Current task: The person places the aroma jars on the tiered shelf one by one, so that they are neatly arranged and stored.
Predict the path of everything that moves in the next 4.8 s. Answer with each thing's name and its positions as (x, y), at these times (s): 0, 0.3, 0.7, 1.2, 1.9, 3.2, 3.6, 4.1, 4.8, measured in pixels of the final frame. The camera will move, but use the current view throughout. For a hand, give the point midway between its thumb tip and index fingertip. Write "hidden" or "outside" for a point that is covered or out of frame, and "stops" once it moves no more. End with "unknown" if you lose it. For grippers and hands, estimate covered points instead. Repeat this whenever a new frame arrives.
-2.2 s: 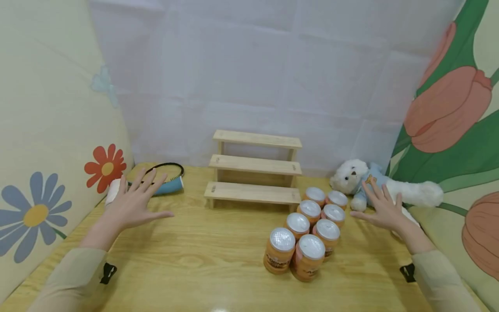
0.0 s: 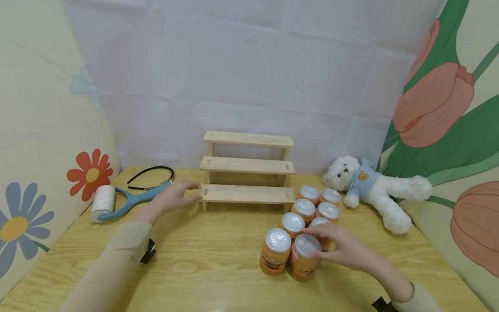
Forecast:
orange aroma jar with silver lid: (304, 257) (304, 257) (306, 260) (305, 259) (304, 259) (314, 229) (308, 209) (296, 184) (276, 154)
right hand: (288, 242) (287, 245) (287, 246) (286, 249) (285, 249) (297, 216) (293, 196) (282, 172) (261, 140)

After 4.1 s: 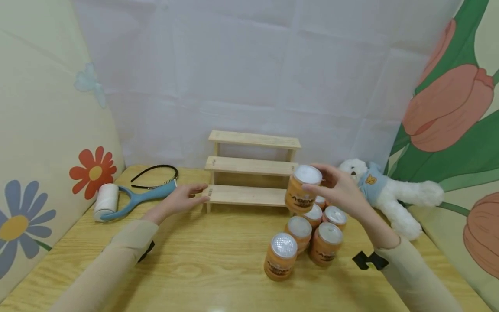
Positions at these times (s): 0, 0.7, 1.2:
orange aroma jar with silver lid: (303, 189) (283, 157) (268, 140)
right hand: (289, 176) (268, 142) (254, 128)

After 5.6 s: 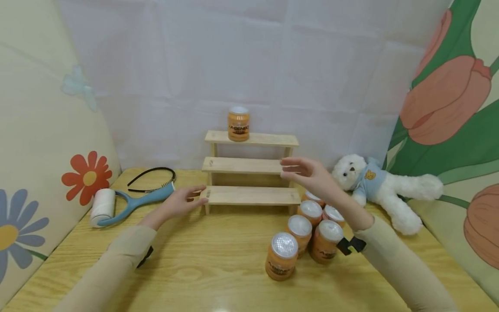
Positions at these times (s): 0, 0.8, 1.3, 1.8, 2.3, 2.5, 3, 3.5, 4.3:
orange aroma jar with silver lid: (281, 256) (281, 256) (281, 256) (268, 250) (265, 248) (265, 248) (269, 243) (280, 225) (291, 177)
right hand: (265, 168) (272, 221) (266, 241) (252, 237) (247, 235) (247, 237) (252, 233) (263, 212) (275, 164)

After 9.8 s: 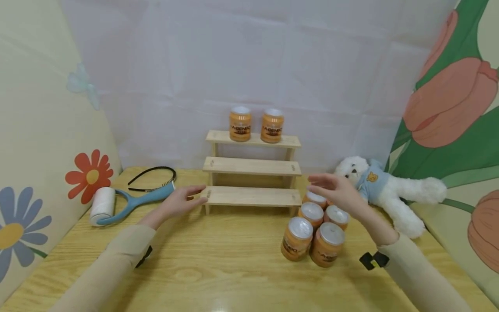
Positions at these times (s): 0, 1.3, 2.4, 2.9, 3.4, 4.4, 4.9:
orange aroma jar with silver lid: (327, 244) (325, 246) (333, 244) (334, 224) (321, 205) (273, 176) (254, 164)
right hand: (291, 182) (305, 228) (316, 227) (318, 208) (306, 189) (258, 161) (239, 149)

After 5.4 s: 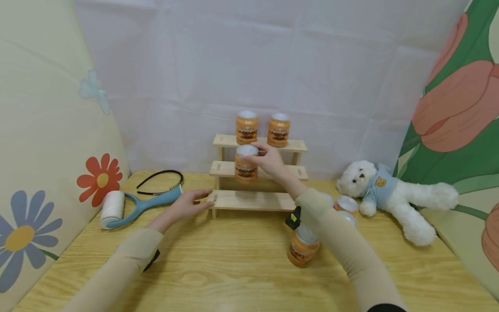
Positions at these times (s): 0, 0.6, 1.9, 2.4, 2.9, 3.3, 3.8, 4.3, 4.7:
orange aroma jar with silver lid: (246, 164) (237, 158) (233, 156) stops
right hand: (231, 150) (222, 146) (220, 145) (219, 145) (227, 145) (240, 153) (264, 173) (278, 197) (287, 214)

